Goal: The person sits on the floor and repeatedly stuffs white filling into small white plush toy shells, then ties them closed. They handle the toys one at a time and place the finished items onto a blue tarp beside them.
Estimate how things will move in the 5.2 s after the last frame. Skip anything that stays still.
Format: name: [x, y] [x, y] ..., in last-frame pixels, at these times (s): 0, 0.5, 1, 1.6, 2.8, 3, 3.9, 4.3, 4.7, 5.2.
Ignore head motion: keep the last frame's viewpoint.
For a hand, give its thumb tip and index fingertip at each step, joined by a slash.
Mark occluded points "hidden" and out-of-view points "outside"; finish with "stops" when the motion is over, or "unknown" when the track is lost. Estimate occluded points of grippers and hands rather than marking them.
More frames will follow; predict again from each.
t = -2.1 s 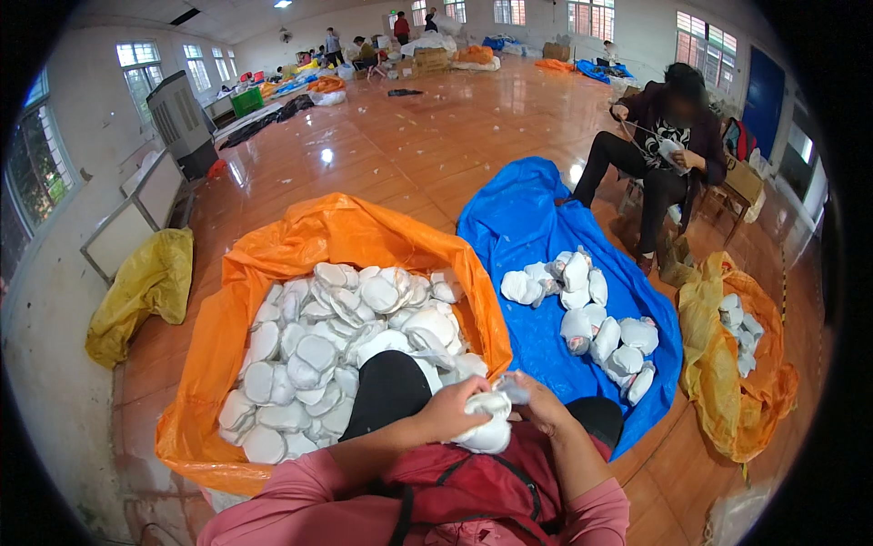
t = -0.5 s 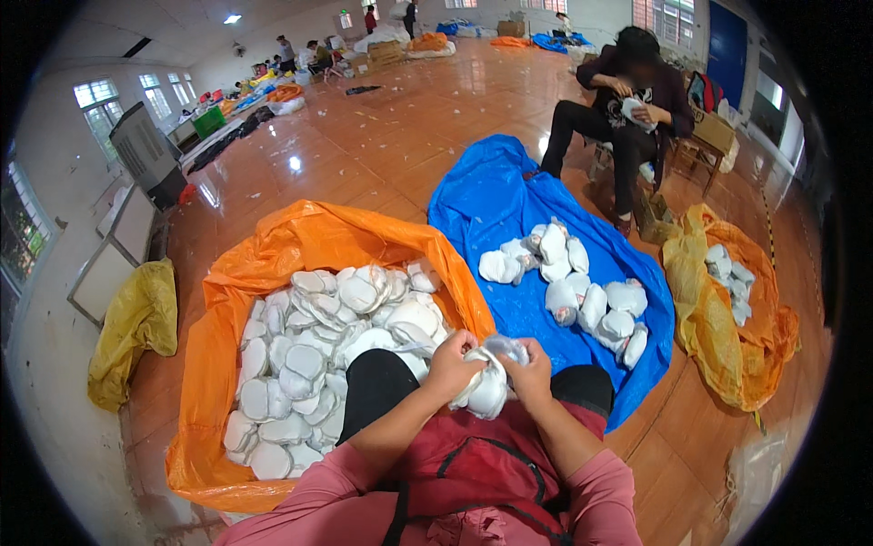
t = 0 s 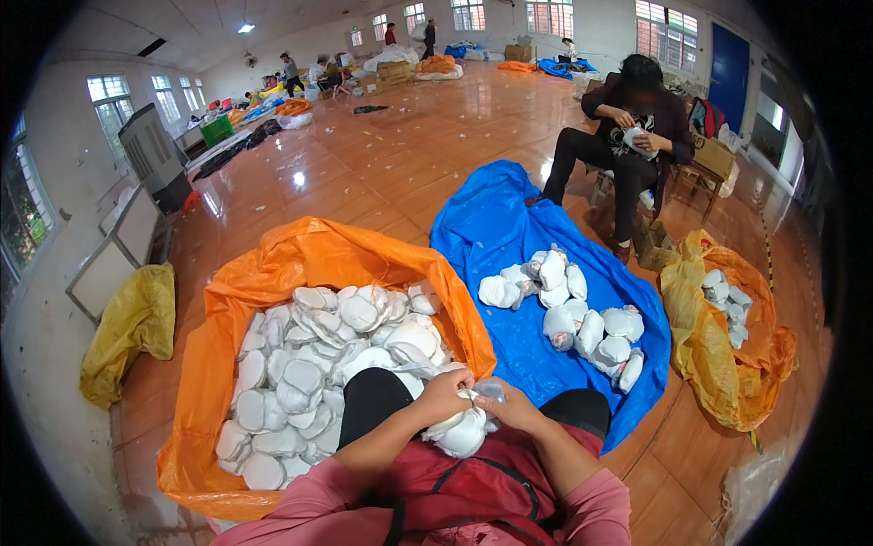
gray plush toy shell with white lining: [464, 420] [487, 413] [512, 405] [530, 402] [494, 379] [491, 380] [450, 446] [445, 445] [446, 430] [450, 424]
left hand: [472, 401]/[469, 390] [481, 396]/[487, 383] [512, 381]/[503, 376] [516, 407]/[524, 373] [495, 395]/[490, 353] [503, 409]/[494, 357] [449, 461]/[482, 441] [448, 448]/[462, 425] [447, 430]/[457, 403] [452, 421]/[459, 399]
right hand: [477, 399]/[478, 387] [502, 386]/[507, 374] [520, 368]/[523, 364] [521, 371]/[515, 373] [512, 377]/[515, 373] [505, 386]/[515, 383] [466, 458]/[459, 406] [463, 446]/[460, 416] [455, 427]/[456, 406] [462, 418]/[461, 405]

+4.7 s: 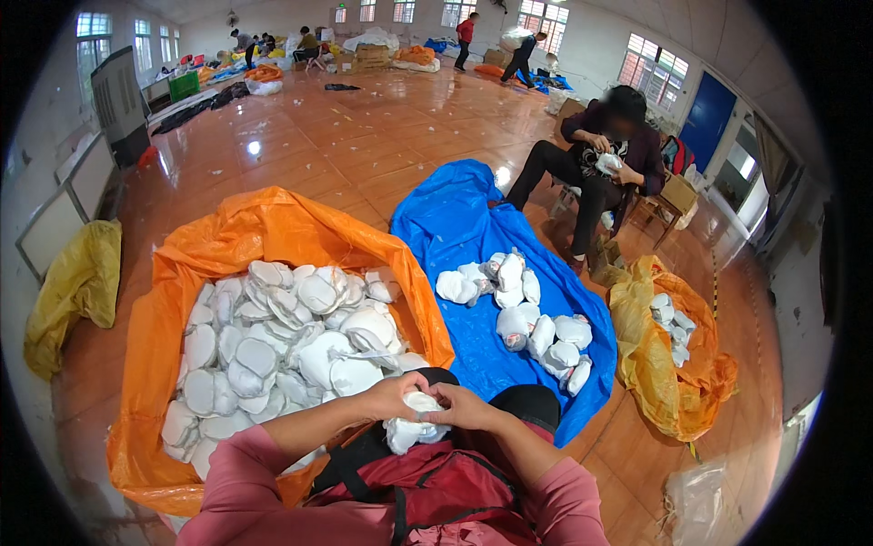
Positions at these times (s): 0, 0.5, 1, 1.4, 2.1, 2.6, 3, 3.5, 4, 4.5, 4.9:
gray plush toy shell with white lining: [415, 422] [417, 416] [426, 415] [431, 408] [431, 413] [436, 413] [435, 407] [430, 410] [414, 403] [418, 398] [427, 404]
left hand: [417, 421]/[426, 395] [420, 412]/[427, 390] [428, 407]/[436, 392] [429, 398]/[435, 381] [422, 395]/[429, 384] [442, 392]/[444, 383] [441, 409]/[431, 388] [442, 406]/[437, 386] [420, 393]/[419, 378] [425, 388]/[424, 374] [435, 396]/[435, 382]
right hand: [424, 418]/[423, 397] [430, 409]/[427, 397] [431, 407]/[437, 395] [427, 400]/[435, 384] [432, 406]/[431, 393] [431, 392]/[442, 384] [438, 396]/[447, 385] [433, 398]/[434, 384] [413, 420]/[420, 383] [407, 414]/[423, 383] [411, 422]/[423, 387]

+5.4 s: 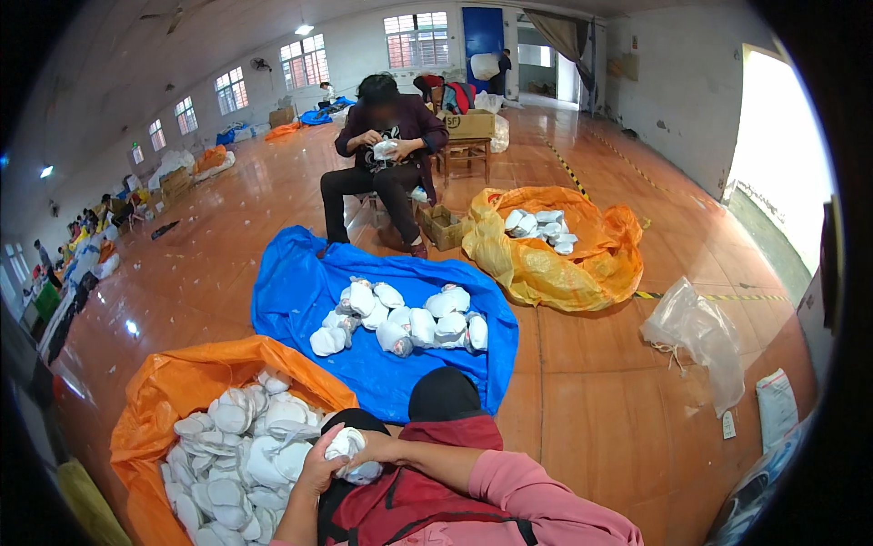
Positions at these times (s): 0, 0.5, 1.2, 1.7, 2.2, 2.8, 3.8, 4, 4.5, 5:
gray plush toy shell with white lining: [352, 455] [357, 458] [359, 465] [362, 482] [363, 482] [356, 491] [356, 469] [361, 466] [363, 463] [350, 444]
left hand: [349, 459]/[343, 428] [358, 458]/[351, 435] [343, 454]/[345, 446] [358, 478]/[350, 459] [357, 468]/[357, 466] [356, 478]/[355, 480] [340, 460]/[334, 452] [345, 456]/[338, 448] [349, 463]/[342, 452] [331, 441]/[329, 437]
right hand: [350, 468]/[334, 444] [353, 467]/[341, 445] [355, 474]/[347, 453] [360, 492]/[357, 469] [362, 487]/[358, 467] [359, 500]/[350, 470] [359, 465]/[362, 452] [366, 458]/[369, 449] [366, 444]/[371, 438] [367, 447]/[367, 434]

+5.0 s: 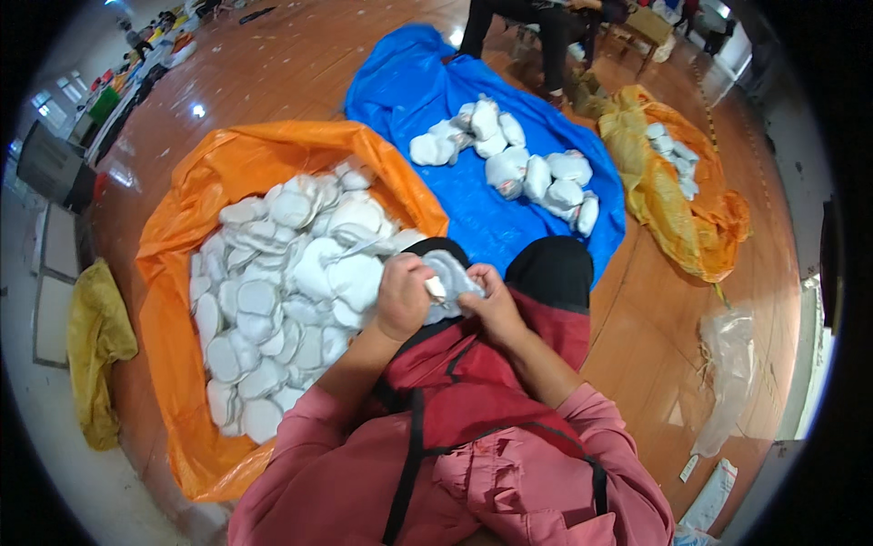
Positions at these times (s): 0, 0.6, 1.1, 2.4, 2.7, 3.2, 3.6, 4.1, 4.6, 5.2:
gray plush toy shell with white lining: [445, 287] [432, 296] [461, 305] [439, 312] [439, 314] [441, 309] [432, 306] [427, 314] [436, 311] [433, 310]
left hand: [426, 277]/[428, 273] [458, 319]/[465, 315] [448, 313]/[447, 279] [433, 313]/[431, 282] [428, 316]/[436, 287] [424, 300]/[428, 283] [412, 282]/[419, 276] [415, 277]/[414, 267] [435, 284]/[431, 269] [435, 321]/[432, 288]
right hand: [459, 296]/[462, 279] [454, 285]/[445, 292] [484, 275]/[464, 275] [450, 306]/[445, 291] [443, 310]/[445, 297] [444, 303]/[451, 289] [446, 308]/[447, 289] [440, 322]/[444, 310] stops

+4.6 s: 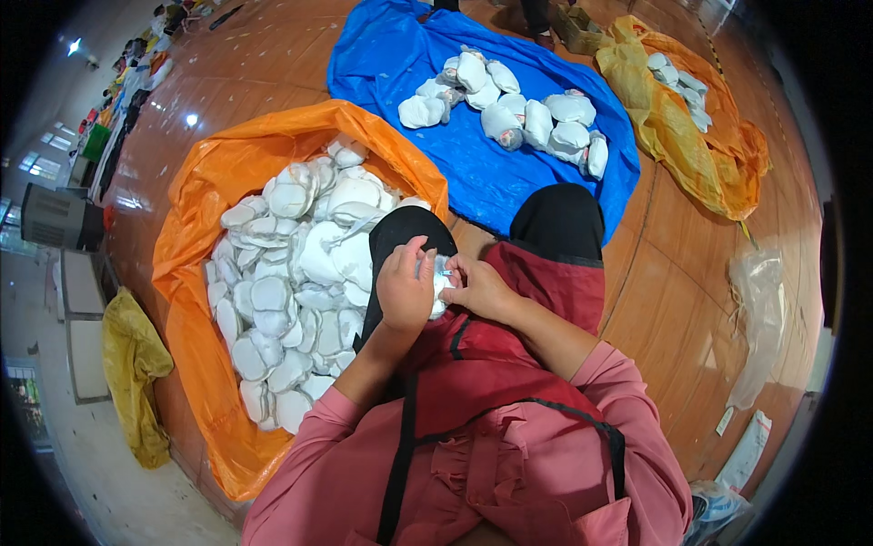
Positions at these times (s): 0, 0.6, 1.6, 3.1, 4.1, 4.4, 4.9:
gray plush toy shell with white lining: [436, 284] [436, 283] [454, 274] [452, 262] [456, 284] [446, 276] [459, 279]
left hand: [431, 257]/[423, 241] [437, 295]/[429, 261] [463, 292]/[446, 254] [444, 283]/[425, 247] [461, 285]/[443, 267] [414, 261]/[426, 251] [458, 291]/[440, 256]
right hand: [441, 296]/[448, 278] [449, 295]/[454, 281] [459, 271]/[472, 267] [463, 276]/[475, 233] [455, 281]/[466, 258] [458, 279]/[462, 241] [462, 274]/[475, 262]

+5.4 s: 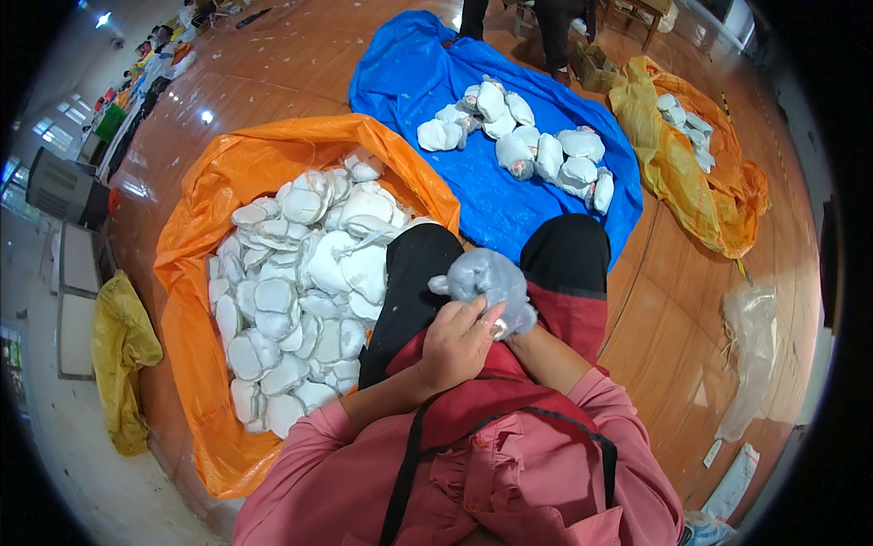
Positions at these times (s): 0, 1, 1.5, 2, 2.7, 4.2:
gray plush toy shell with white lining: [487, 289] [491, 296] [485, 300] [472, 302] [490, 292] [513, 281]
left hand: [491, 330]/[499, 303] [457, 306]/[460, 277] [453, 298]/[453, 283] [427, 292]/[434, 272] [463, 297]/[453, 255] [477, 277]/[475, 265]
right hand: [457, 291]/[457, 278] [485, 279]/[473, 274] [476, 286]/[462, 279] [464, 294]/[450, 286] [485, 272]/[469, 273] [494, 271]/[475, 258]

